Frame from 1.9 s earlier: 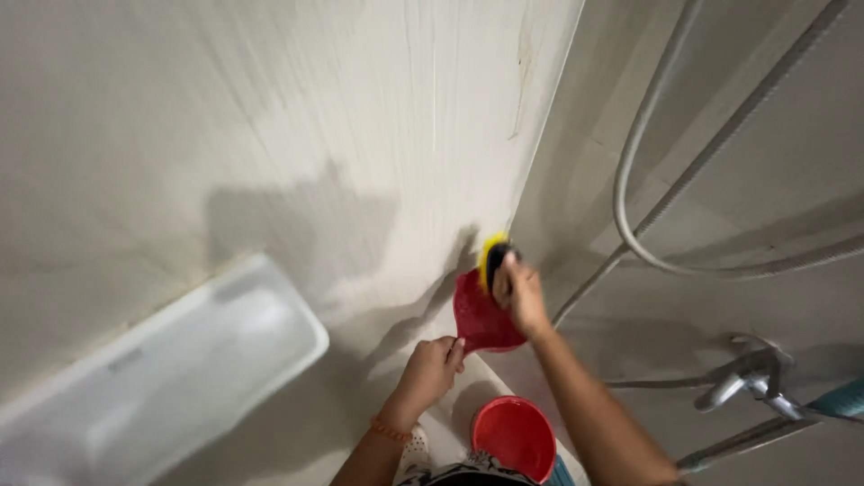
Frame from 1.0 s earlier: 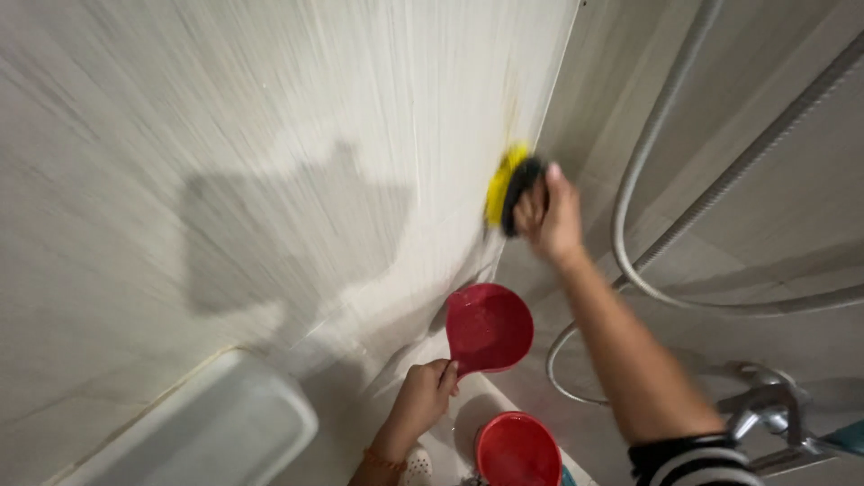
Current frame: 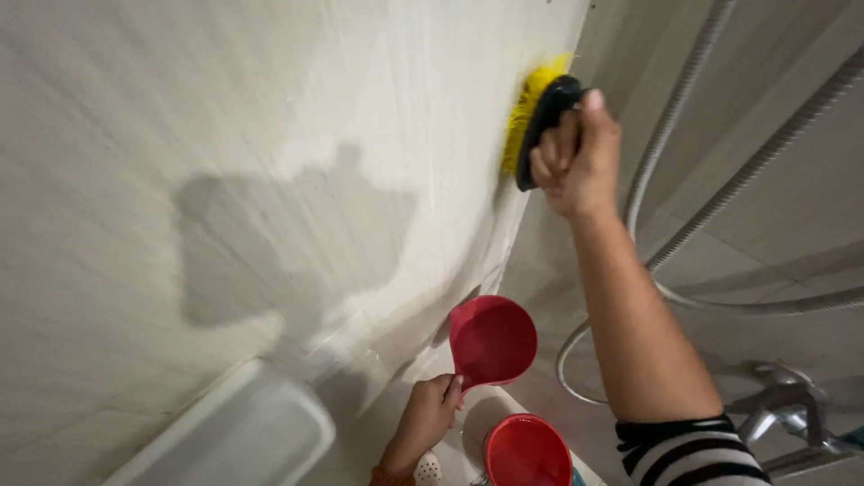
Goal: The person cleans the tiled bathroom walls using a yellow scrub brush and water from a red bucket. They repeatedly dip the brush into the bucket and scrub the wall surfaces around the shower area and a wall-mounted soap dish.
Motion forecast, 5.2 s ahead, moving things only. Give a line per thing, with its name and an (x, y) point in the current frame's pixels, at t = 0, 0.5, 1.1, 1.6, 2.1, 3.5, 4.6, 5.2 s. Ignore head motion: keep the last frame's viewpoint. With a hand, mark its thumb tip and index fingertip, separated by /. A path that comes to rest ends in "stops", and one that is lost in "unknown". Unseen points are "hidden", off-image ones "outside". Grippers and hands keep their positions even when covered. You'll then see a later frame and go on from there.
yellow scrub brush with black handle: (541, 121) (468, 278) (430, 316) (410, 297) (347, 289) (265, 244) (400, 148) (378, 131)
red plastic water dipper with handle: (493, 340) (472, 354) (450, 390) (449, 390) (430, 411) (429, 418) (444, 406) (450, 406)
left hand: (460, 378)/(463, 401) (449, 387)/(448, 412) (430, 422)/(437, 441) (424, 435)/(429, 460) (411, 472)/outside (394, 463)/outside (408, 453)/(417, 472) (421, 451)/(425, 481)
right hand: (602, 104)/(578, 164) (500, 261)/(498, 298) (461, 301)/(461, 339) (437, 299)/(445, 336) (389, 270)/(403, 318) (325, 203)/(349, 276) (489, 68)/(459, 165) (483, 37)/(459, 155)

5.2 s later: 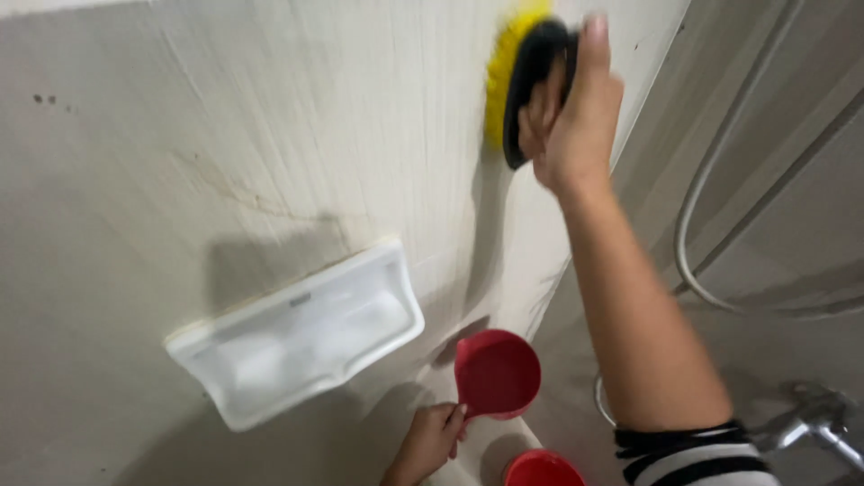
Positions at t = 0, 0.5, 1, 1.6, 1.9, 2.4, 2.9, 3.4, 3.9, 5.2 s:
yellow scrub brush with black handle: (528, 85) (510, 366) (505, 408) (538, 325) (573, 227) (585, 222) (598, 189) (606, 149) (643, 105) (612, 135)
red plastic water dipper with handle: (495, 374) (489, 386) (499, 402) (510, 359) (536, 328) (548, 325) stops
left hand: (463, 405)/(462, 434) (475, 438)/(459, 443) (464, 449)/(464, 440) (486, 400)/(479, 398) (510, 369)/(501, 376) (524, 365)/(518, 366) (531, 358)/(524, 365) (523, 352)/(516, 361) stops
right hand: (605, 32)/(570, 109) (512, 318)/(505, 334) (491, 374)/(490, 389) (539, 330)/(538, 342) (594, 209)/(596, 221) (598, 212)/(598, 227) (602, 181)/(612, 192) (625, 128)/(622, 144) (672, 71)/(670, 96) (629, 111)/(629, 126)

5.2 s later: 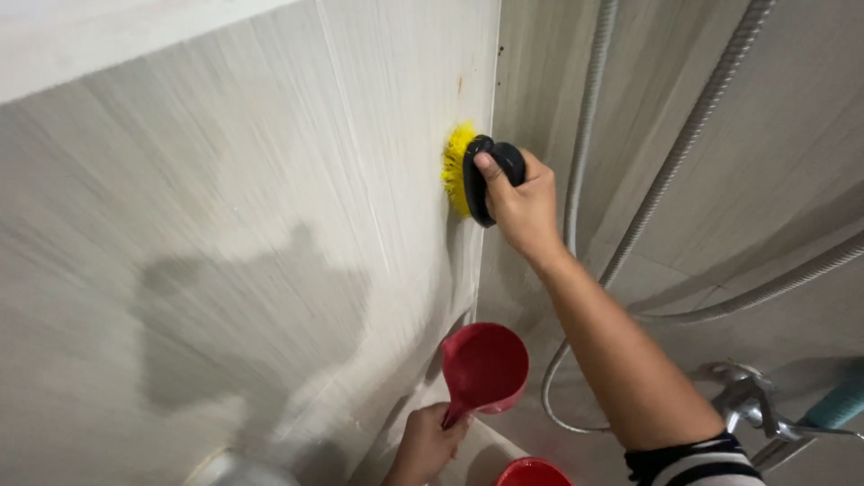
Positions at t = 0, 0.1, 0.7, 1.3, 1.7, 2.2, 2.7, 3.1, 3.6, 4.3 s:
yellow scrub brush with black handle: (475, 174) (478, 138) (477, 276) (469, 375) (487, 341) (483, 65) (496, 174) (508, 137) (489, 345) (507, 396)
red plastic water dipper with handle: (485, 367) (485, 364) (487, 367) (491, 386) (487, 377) (487, 368) (490, 368) (496, 372) (497, 387) (509, 394)
left hand: (468, 418)/(464, 428) (469, 418)/(466, 428) (473, 418)/(471, 427) (475, 435)/(468, 440) (479, 420)/(473, 431) (467, 423)/(468, 428) (473, 421)/(470, 428) (475, 426)/(476, 430) (481, 435)/(476, 444) (489, 451)/(482, 449)
right hand: (483, 147)/(490, 157) (486, 116)/(495, 110) (471, 277)/(475, 272) (467, 388)/(467, 372) (489, 330)/(490, 317) (484, 33)/(522, 33) (493, 162)/(516, 172) (495, 128)/(522, 138) (476, 330)/(482, 319) (492, 394)/(496, 391)

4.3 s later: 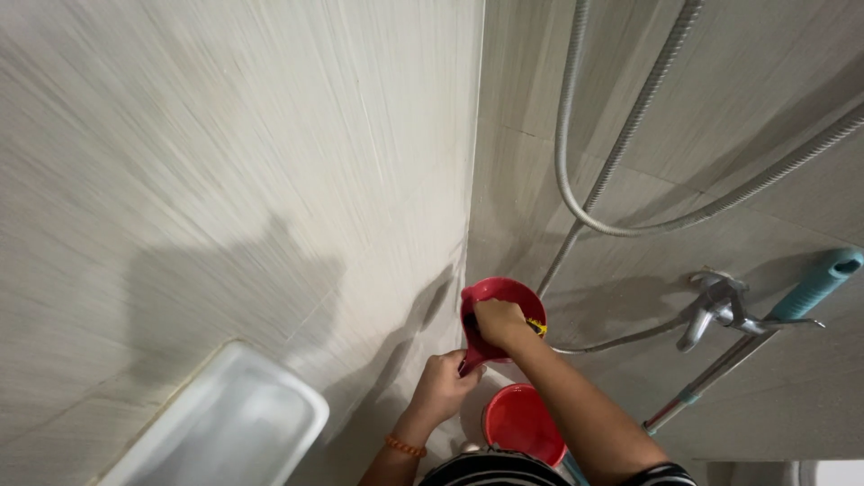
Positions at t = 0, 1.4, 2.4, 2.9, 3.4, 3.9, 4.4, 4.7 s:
yellow scrub brush with black handle: (497, 325) hidden (485, 71) (488, 277) (503, 282) (484, 282) (491, 73) outside
red plastic water dipper with handle: (499, 317) (498, 254) (487, 255) (500, 274) (500, 280) (499, 279) (493, 237) (497, 232)
left hand: (482, 368)/(476, 368) (488, 300)/(482, 306) (479, 304)/(477, 313) (485, 328)/(483, 327) (484, 334)/(483, 336) (483, 329)/(483, 329) (485, 291)/(481, 294) (487, 285)/(483, 292)

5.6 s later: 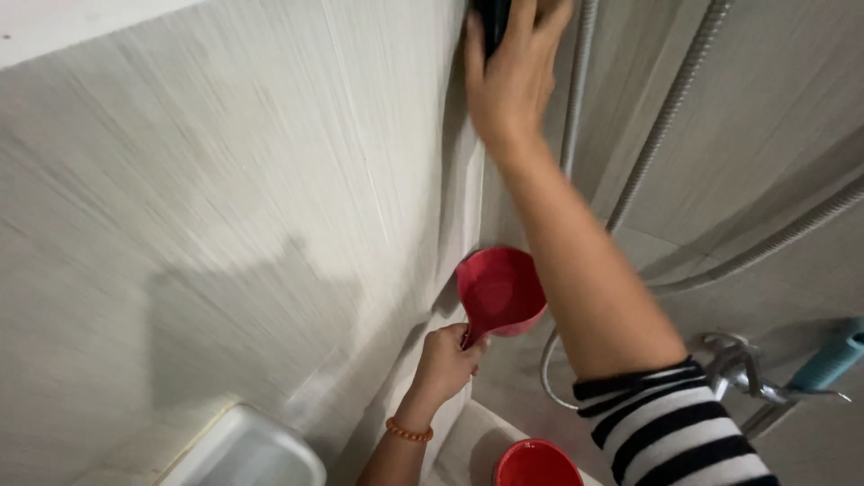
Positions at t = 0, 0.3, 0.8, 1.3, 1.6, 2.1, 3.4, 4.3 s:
yellow scrub brush with black handle: (491, 20) (492, 54) (496, 306) (496, 344) (501, 345) (493, 347) (477, 372) (481, 370)
red plastic water dipper with handle: (501, 290) (498, 296) (500, 328) (502, 344) (503, 342) (507, 343) (488, 353) (496, 362)
left hand: (488, 339)/(483, 345) (487, 342)/(483, 351) (491, 372)/(486, 373) (488, 394)/(484, 396) (487, 395)/(482, 393) (486, 398)/(478, 400) (469, 393)/(469, 409) (464, 387)/(461, 411)
right hand: (477, 32)/outside (475, 72)/(512, 23) (483, 307)/(493, 260) (491, 357)/(487, 308) (489, 354)/(495, 309) (486, 363)/(487, 318) (484, 399)/(472, 391) (488, 377)/(485, 353)

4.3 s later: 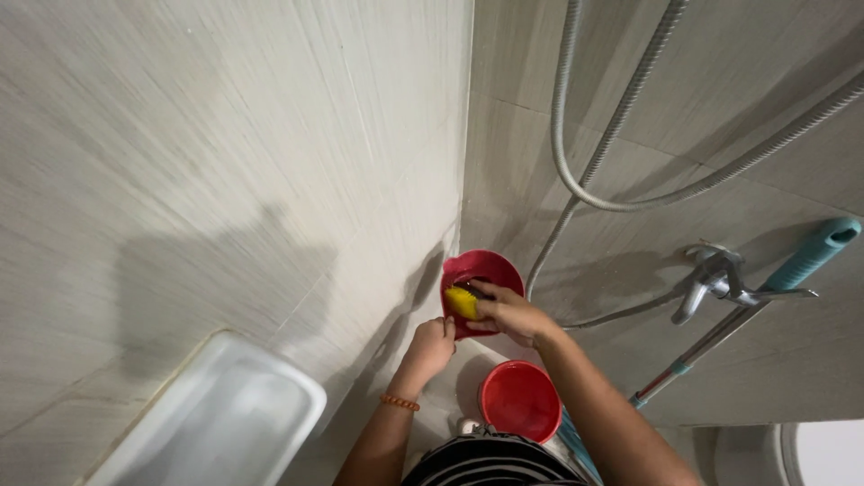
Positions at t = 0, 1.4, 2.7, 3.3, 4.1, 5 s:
yellow scrub brush with black handle: (468, 300) (472, 268) (478, 285) (479, 234) outside (482, 239)
red plastic water dipper with handle: (482, 292) (470, 293) (489, 282) (483, 241) (489, 197) (487, 254)
left hand: (451, 317)/(450, 340) (447, 315)/(446, 330) (459, 306)/(460, 332) (465, 275)/(471, 297) (464, 230)/(473, 254) (468, 281)/(470, 300)
right hand: (476, 305)/(472, 284) (470, 283)/(477, 257) (479, 308)/(470, 266) (494, 256)/(484, 200) outside (479, 242)/(488, 191)

